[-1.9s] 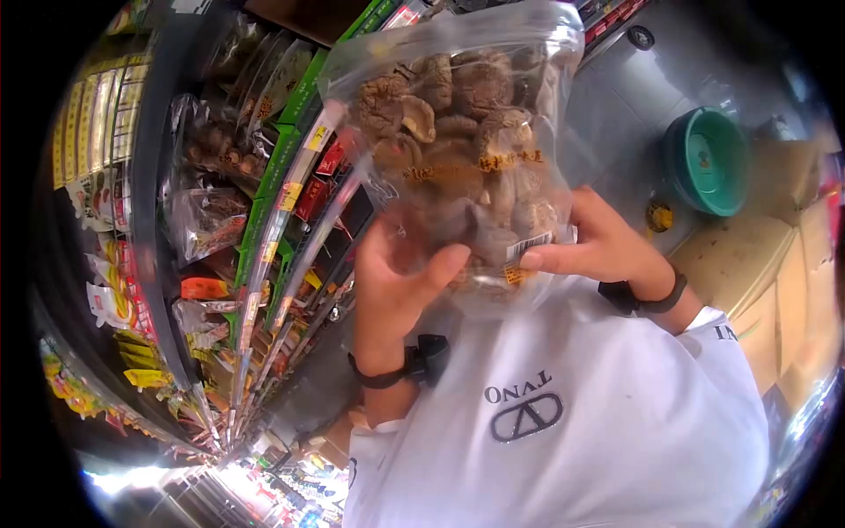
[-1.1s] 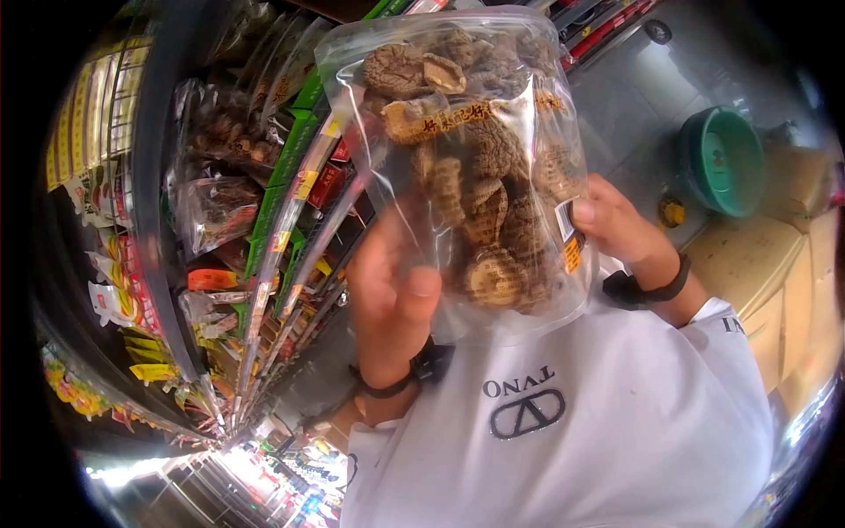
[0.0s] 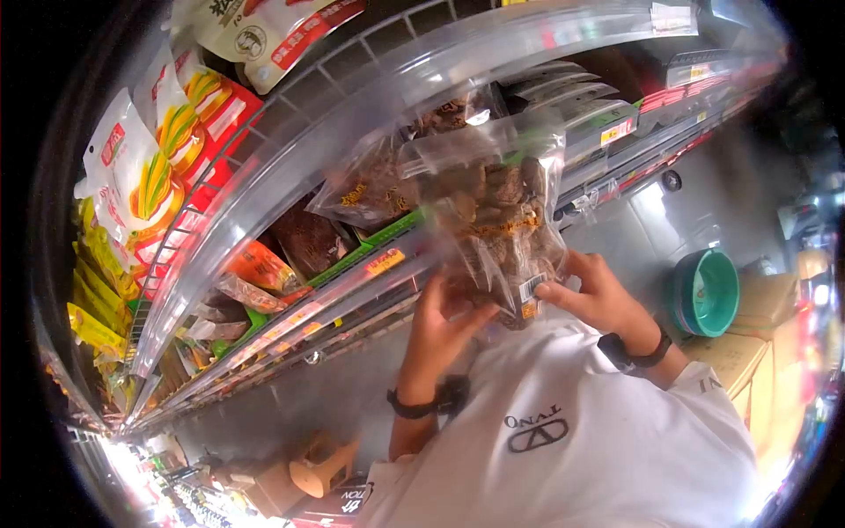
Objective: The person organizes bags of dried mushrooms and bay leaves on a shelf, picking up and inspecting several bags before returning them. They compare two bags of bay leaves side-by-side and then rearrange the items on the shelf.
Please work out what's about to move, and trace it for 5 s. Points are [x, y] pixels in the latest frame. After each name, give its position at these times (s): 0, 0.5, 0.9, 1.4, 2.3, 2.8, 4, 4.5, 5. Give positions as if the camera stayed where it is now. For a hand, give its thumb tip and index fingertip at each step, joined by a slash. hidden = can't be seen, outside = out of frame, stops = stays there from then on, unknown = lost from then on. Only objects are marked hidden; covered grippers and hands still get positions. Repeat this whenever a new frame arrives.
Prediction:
clear bag of dried mushrooms: [491, 218] [522, 214] [517, 211] [511, 199] [495, 193] [470, 152] [458, 136] [463, 144] [462, 143]
left hand: [493, 307]/[464, 257] [509, 327]/[489, 249] [499, 320]/[501, 265] [488, 252]/[441, 205] [500, 201]/[486, 191] [518, 185]/[464, 158] [485, 128]/[469, 108] [489, 139]/[474, 116] [486, 138]/[473, 112]
right hand: [539, 290]/[538, 269] [528, 318]/[515, 226] [539, 254]/[518, 226] [567, 214]/[531, 203] [577, 228]/[554, 206] [551, 156]/[541, 155] [507, 108]/[515, 142] [546, 164]/[538, 176] [577, 179]/[571, 185]

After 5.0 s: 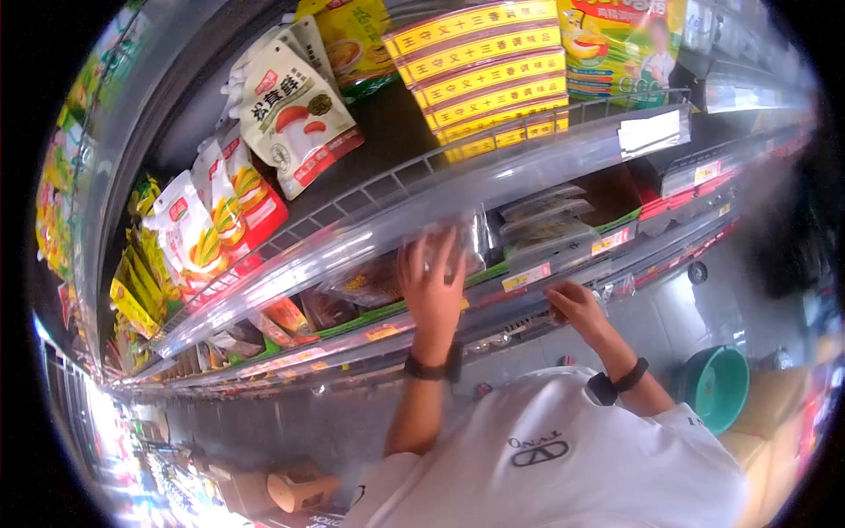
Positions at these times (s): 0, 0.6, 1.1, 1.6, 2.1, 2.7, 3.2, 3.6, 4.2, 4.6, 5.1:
clear bag of dried mushrooms: [453, 248] [454, 252] [456, 247] [459, 246] [443, 247] [432, 254] [440, 257] [451, 254] [464, 261] [468, 262] [463, 256]
left hand: [460, 255]/[448, 233] [403, 237]/[384, 243] [432, 256]/[401, 246] [419, 259]/[396, 248] [428, 265]/[398, 248] [391, 273]/[360, 255] [407, 274]/[385, 257] [414, 283]/[402, 271] [441, 295]/[432, 286] [462, 303]/[449, 285] [429, 276]/[416, 264]
right hand: [550, 291]/[546, 295] [557, 297]/[552, 300] [555, 300]/[551, 300] [494, 307]/[487, 272] [465, 269]/[474, 240] [427, 226]/[426, 224] [448, 249]/[454, 219] [473, 288]/[472, 241] [502, 309]/[488, 275] [511, 320]/[504, 282] [465, 298]/[467, 255]

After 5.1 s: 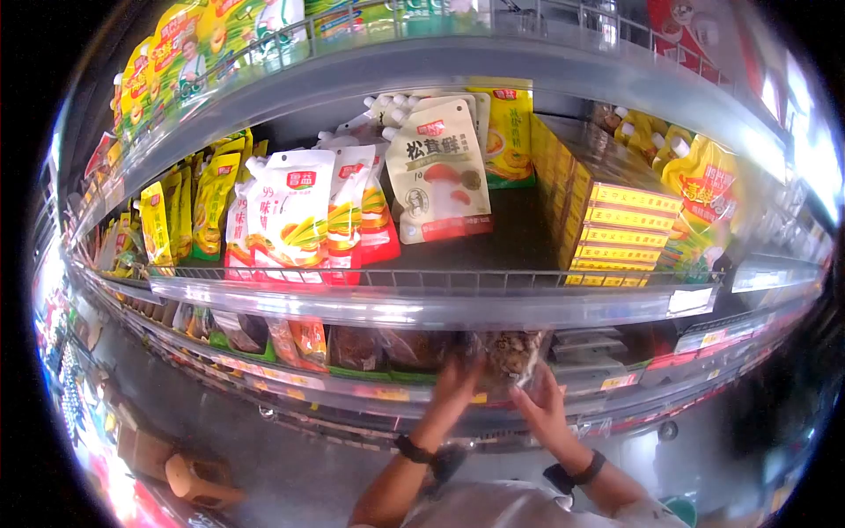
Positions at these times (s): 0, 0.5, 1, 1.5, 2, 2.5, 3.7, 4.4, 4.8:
clear bag of dried mushrooms: [508, 356] [468, 351] [465, 359] [505, 341] stops
clear bag of bay leaves: [589, 367] [589, 367] [589, 367] [589, 367] [591, 353] [633, 387] [645, 395] [661, 388] [662, 387]
left hand: [479, 363]/[467, 348] [448, 351]/[439, 336] [446, 348]/[432, 333] [491, 389]/[483, 373] [557, 374]/[550, 358] [595, 403]/[603, 384] [627, 418]/[617, 414] [636, 422]/[632, 383] [646, 417]/[639, 396]
right hand: [514, 390]/[526, 357] [468, 333]/[477, 322] [461, 346]/[482, 330] [521, 413]/[518, 395] [605, 372]/[617, 351] [643, 400]/[649, 385] [648, 426]/[638, 423] [657, 429]/[660, 408] [644, 448]/[647, 430]

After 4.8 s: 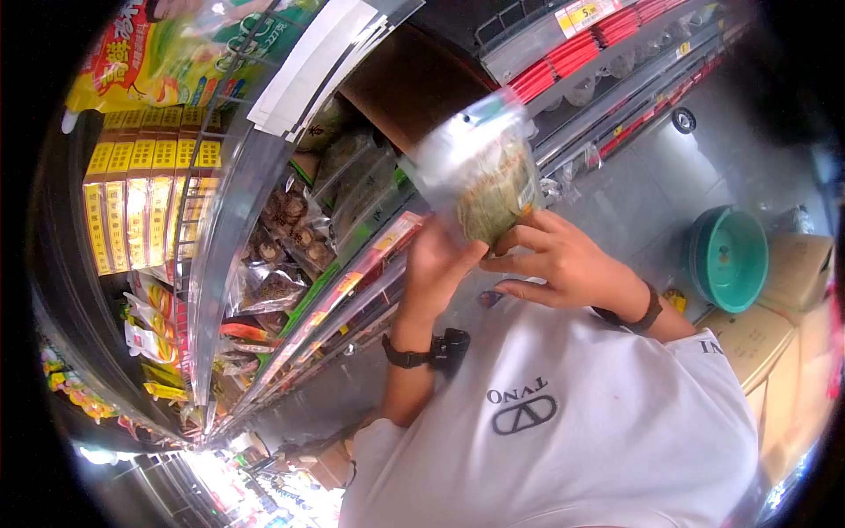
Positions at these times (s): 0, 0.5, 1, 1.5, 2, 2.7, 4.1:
clear bag of bay leaves: [478, 178] [476, 212] [393, 313] [356, 356] [341, 365] [325, 368] [364, 349]
clear bag of bay leaves: [366, 195] [366, 195] [366, 195] [336, 231] [371, 356] [342, 354] [444, 309]
left hand: [482, 240]/[467, 198] [470, 275]/[462, 237] [406, 331]/[396, 307] [367, 366]/[363, 350] [356, 380]/[353, 347] [346, 371]/[335, 348] [382, 361]/[366, 339]
right hand: [509, 290]/[492, 265] [530, 221]/[529, 189] [408, 226]/[393, 201] [359, 224]/[343, 226] [344, 325]/[349, 320] [355, 362]/[321, 346] [451, 322]/[450, 284]

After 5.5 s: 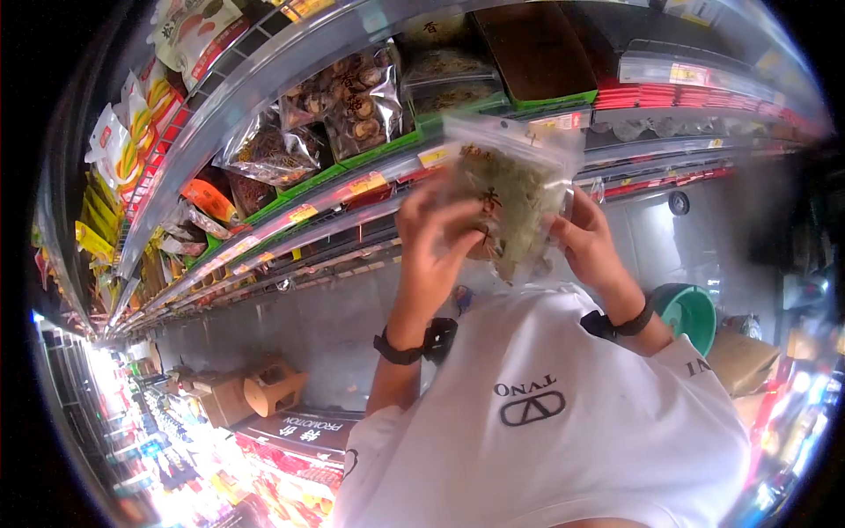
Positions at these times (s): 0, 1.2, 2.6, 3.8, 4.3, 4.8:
clear bag of bay leaves: [486, 205] [442, 204] [310, 264] [585, 156] [579, 100] [553, 46]
clear bag of bay leaves: [512, 198] [475, 208] [631, 170] [597, 167] [591, 113] [564, 53]
left hand: [478, 238]/[455, 184] [444, 239]/[427, 207] [344, 260]/[366, 229] [573, 191]/[555, 169] [567, 138]/[540, 101] [526, 42]/[504, 49]
right hand: [545, 217]/[540, 191] [517, 213]/[528, 179] [626, 186]/[599, 174] [635, 192]/[630, 186] [615, 154]/[628, 110] [593, 69]/[623, 40]

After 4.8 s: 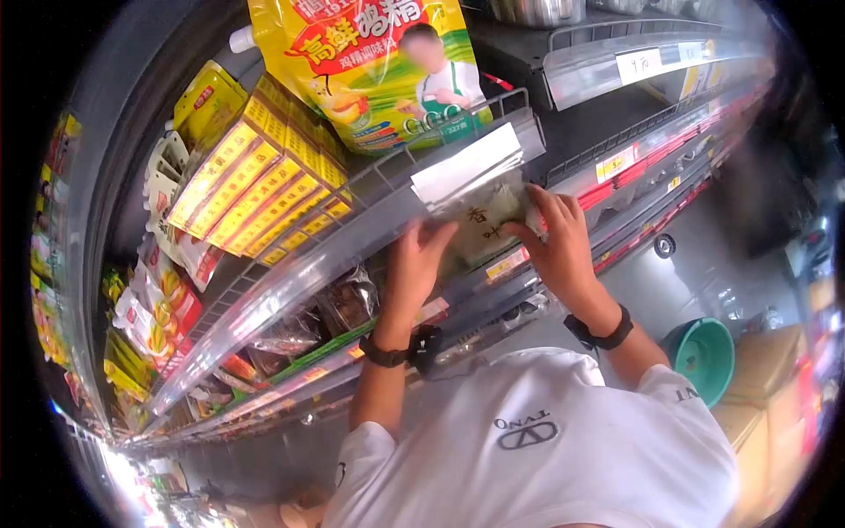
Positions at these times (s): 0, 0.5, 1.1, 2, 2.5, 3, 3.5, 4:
clear bag of bay leaves: [475, 218] [453, 217] [454, 227] hidden hidden hidden hidden hidden
clear bag of bay leaves: [486, 220] [464, 219] [463, 228] hidden hidden hidden hidden hidden
bunch of clear bay leaf bags: hidden hidden hidden hidden hidden [408, 277] [411, 276] [399, 300]
left hand: [452, 223]/[439, 227] [434, 189]/[418, 178] [443, 189]/[414, 171] [477, 196]/[466, 177] [485, 235]/[482, 219] [376, 313]/[366, 302] [379, 307]/[359, 293] [382, 332]/[360, 312]
right hand: [513, 228]/[533, 186] [489, 204]/[494, 168] [460, 167]/[468, 153] [480, 226]/[477, 216] [482, 235]/[478, 218] [426, 276]/[419, 247] [441, 267]/[420, 253] [423, 291]/[389, 284]

